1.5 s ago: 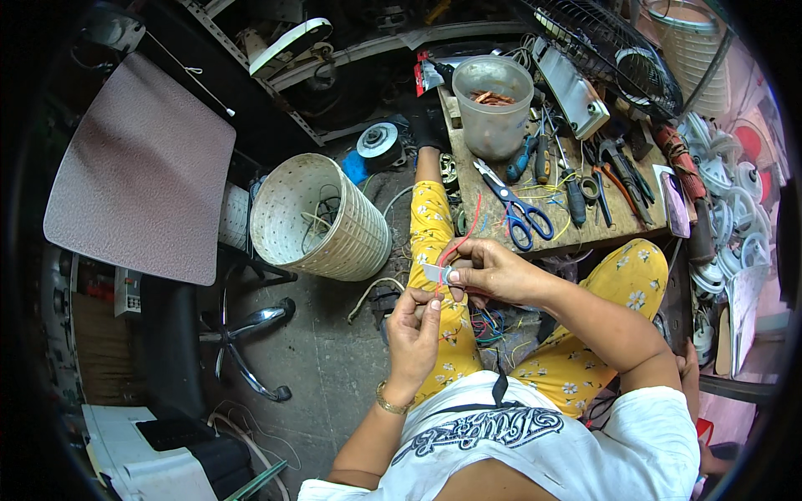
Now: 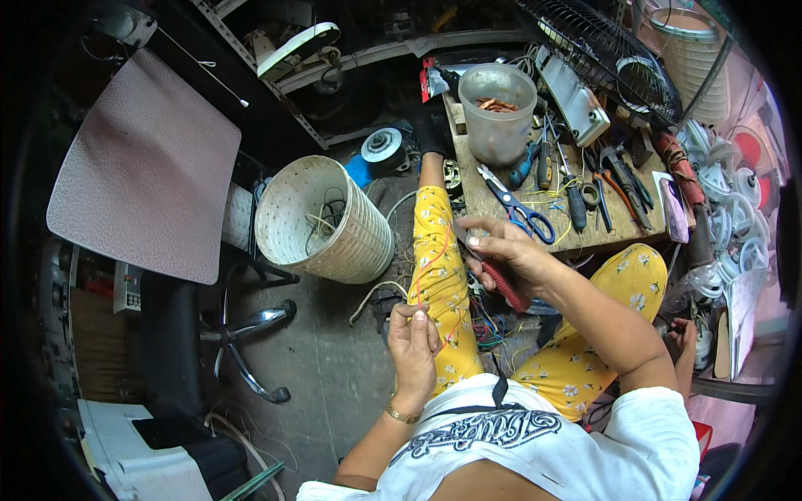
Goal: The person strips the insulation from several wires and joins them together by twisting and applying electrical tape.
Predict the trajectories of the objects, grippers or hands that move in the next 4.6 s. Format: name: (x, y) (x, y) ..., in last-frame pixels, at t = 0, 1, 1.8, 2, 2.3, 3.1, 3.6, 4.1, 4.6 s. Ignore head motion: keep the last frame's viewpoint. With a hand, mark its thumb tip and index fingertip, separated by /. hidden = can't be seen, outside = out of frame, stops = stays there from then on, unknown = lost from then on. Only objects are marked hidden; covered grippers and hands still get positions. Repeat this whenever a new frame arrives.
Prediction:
red-handled utility knife: (495, 276) (482, 278) (453, 286) (453, 285) (454, 284) (482, 236) (513, 200) (529, 206) (529, 206)
thin red wire: (426, 269) (439, 280) (445, 268) (443, 269) (440, 284) (435, 316) (420, 302) (431, 284) (437, 281)
left hand: (420, 311)/(427, 315) (428, 293)/(437, 297) (433, 295)/(436, 294) (434, 297)/(436, 299) (433, 302)/(435, 305) (415, 337)/(416, 338) (411, 324)/(414, 325) (423, 296)/(420, 277) (422, 263)/(428, 258)
right hand: (471, 240)/(457, 230) (455, 259)/(444, 251) (446, 284)/(439, 280) (447, 281)/(441, 279) (450, 280)/(444, 279) (476, 230)/(468, 227) (519, 185)/(521, 169) (434, 267)/(437, 262) (443, 265)/(446, 250)

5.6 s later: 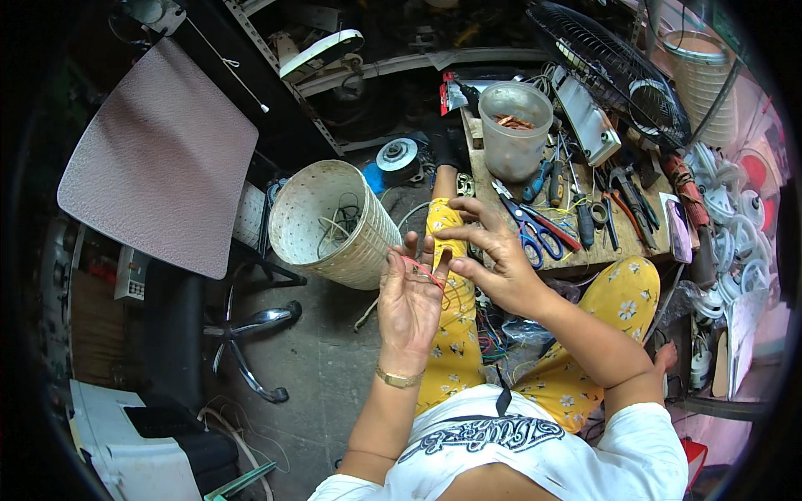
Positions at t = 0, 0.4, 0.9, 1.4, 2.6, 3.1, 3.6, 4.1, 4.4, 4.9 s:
thin red wire: (427, 274) (430, 270) (422, 261) (412, 284) (366, 375) (496, 278) (500, 251) (485, 247) (465, 238) (473, 231)
left hand: (388, 256)/(399, 246) (394, 257)/(406, 248) (391, 251)/(400, 246) (353, 254)/(364, 262) (369, 380)/(369, 370) (490, 285)/(481, 247) (486, 273)/(491, 264) (491, 268)/(478, 244) (465, 237)/(466, 234) (463, 206)/(476, 207)
right hand: (452, 268)/(444, 236) (457, 262)/(462, 253) (443, 277)/(435, 239) (457, 279)/(447, 270) (601, 123)/(602, 136) (494, 171)/(495, 184) (514, 162)/(514, 174) (516, 184)/(513, 190) (524, 179)/(517, 183) (479, 226)/(477, 243)

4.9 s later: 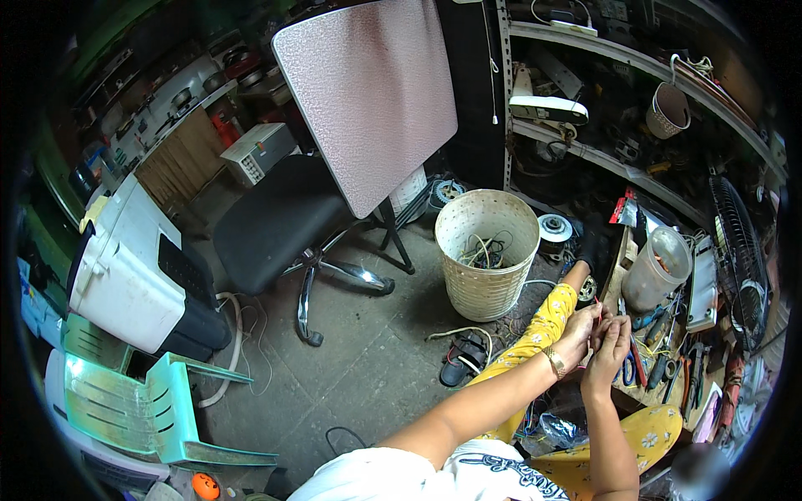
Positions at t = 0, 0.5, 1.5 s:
thin red wire: (599, 323) (574, 354) (603, 372)
left hand: (598, 302)/(606, 309) (570, 305)/(576, 309) (591, 384)/(604, 381)
right hand: (615, 321)/(605, 332) (586, 382)/(575, 390) (675, 317)/(673, 324)

